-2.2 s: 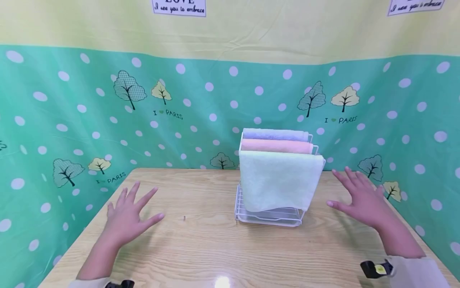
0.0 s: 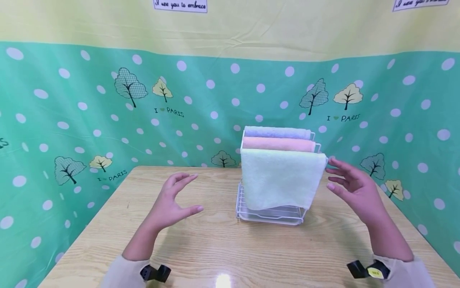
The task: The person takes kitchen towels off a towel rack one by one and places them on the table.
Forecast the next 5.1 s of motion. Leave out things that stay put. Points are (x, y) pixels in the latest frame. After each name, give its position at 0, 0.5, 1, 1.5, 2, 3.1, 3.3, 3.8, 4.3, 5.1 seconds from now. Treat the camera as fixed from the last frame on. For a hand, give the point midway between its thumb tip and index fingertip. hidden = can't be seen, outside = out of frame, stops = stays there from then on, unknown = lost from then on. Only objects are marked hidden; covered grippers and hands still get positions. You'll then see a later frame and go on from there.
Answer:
left hand: (196, 193) (199, 190) (203, 189) (208, 187) (213, 183) (228, 169) (230, 165) (238, 161) (251, 157) (270, 156)
right hand: (330, 172) (327, 167) (327, 164) stops

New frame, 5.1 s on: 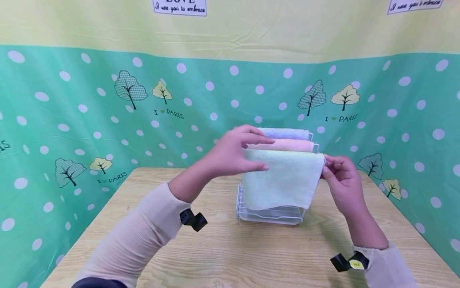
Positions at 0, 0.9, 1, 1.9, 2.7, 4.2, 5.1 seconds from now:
light green towel: (280, 179) (280, 179) (280, 179) (280, 180) (281, 176) (268, 160) (259, 151)
left hand: (269, 156) (283, 158) (283, 159) (288, 160) (288, 154) (259, 133) (233, 124)

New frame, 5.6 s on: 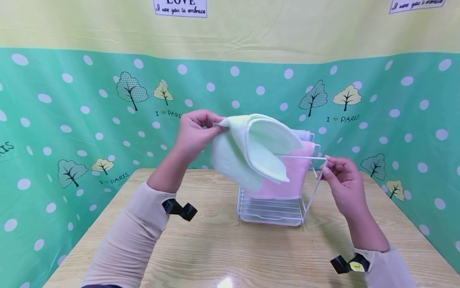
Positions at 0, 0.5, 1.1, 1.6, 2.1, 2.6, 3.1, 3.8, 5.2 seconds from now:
light green towel: (253, 149) (240, 142) (221, 138) (184, 143) (182, 159) (193, 168) (200, 174) (212, 187) (209, 187)
left hand: (224, 123) (205, 117) (185, 113) (158, 115) (158, 135) (172, 146) (178, 153) (192, 168) (184, 184)

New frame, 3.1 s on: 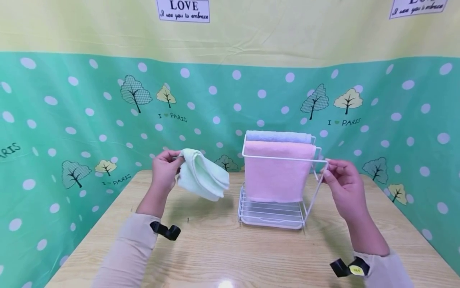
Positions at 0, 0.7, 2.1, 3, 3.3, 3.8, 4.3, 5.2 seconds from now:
light green towel: (202, 175) (214, 189) (210, 189) (212, 189) (215, 187) (213, 187) (213, 188) (214, 183)
left hand: (180, 155) (194, 170) (186, 186) (190, 190) (193, 186) (190, 190) (194, 199) (196, 187)

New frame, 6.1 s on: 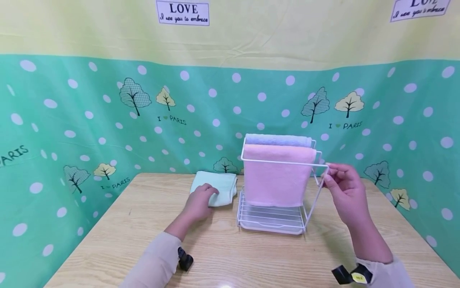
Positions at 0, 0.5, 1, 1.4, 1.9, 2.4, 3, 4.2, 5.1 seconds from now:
light green towel: (214, 188) (214, 186) (216, 193) (214, 195) (215, 199) stops
left hand: (211, 203) (217, 196) (214, 196) (223, 207) (221, 210) (222, 180) (236, 153) (265, 145) (279, 152)

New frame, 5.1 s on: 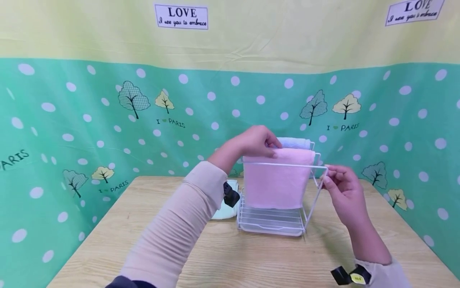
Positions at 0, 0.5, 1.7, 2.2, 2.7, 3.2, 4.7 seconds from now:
pink towel: (277, 178) (277, 177) (276, 174) (277, 177) (278, 175) (280, 169) (268, 147)
left hand: (278, 154) (280, 154) (280, 146) (281, 157) (282, 155) (281, 145) (239, 119)

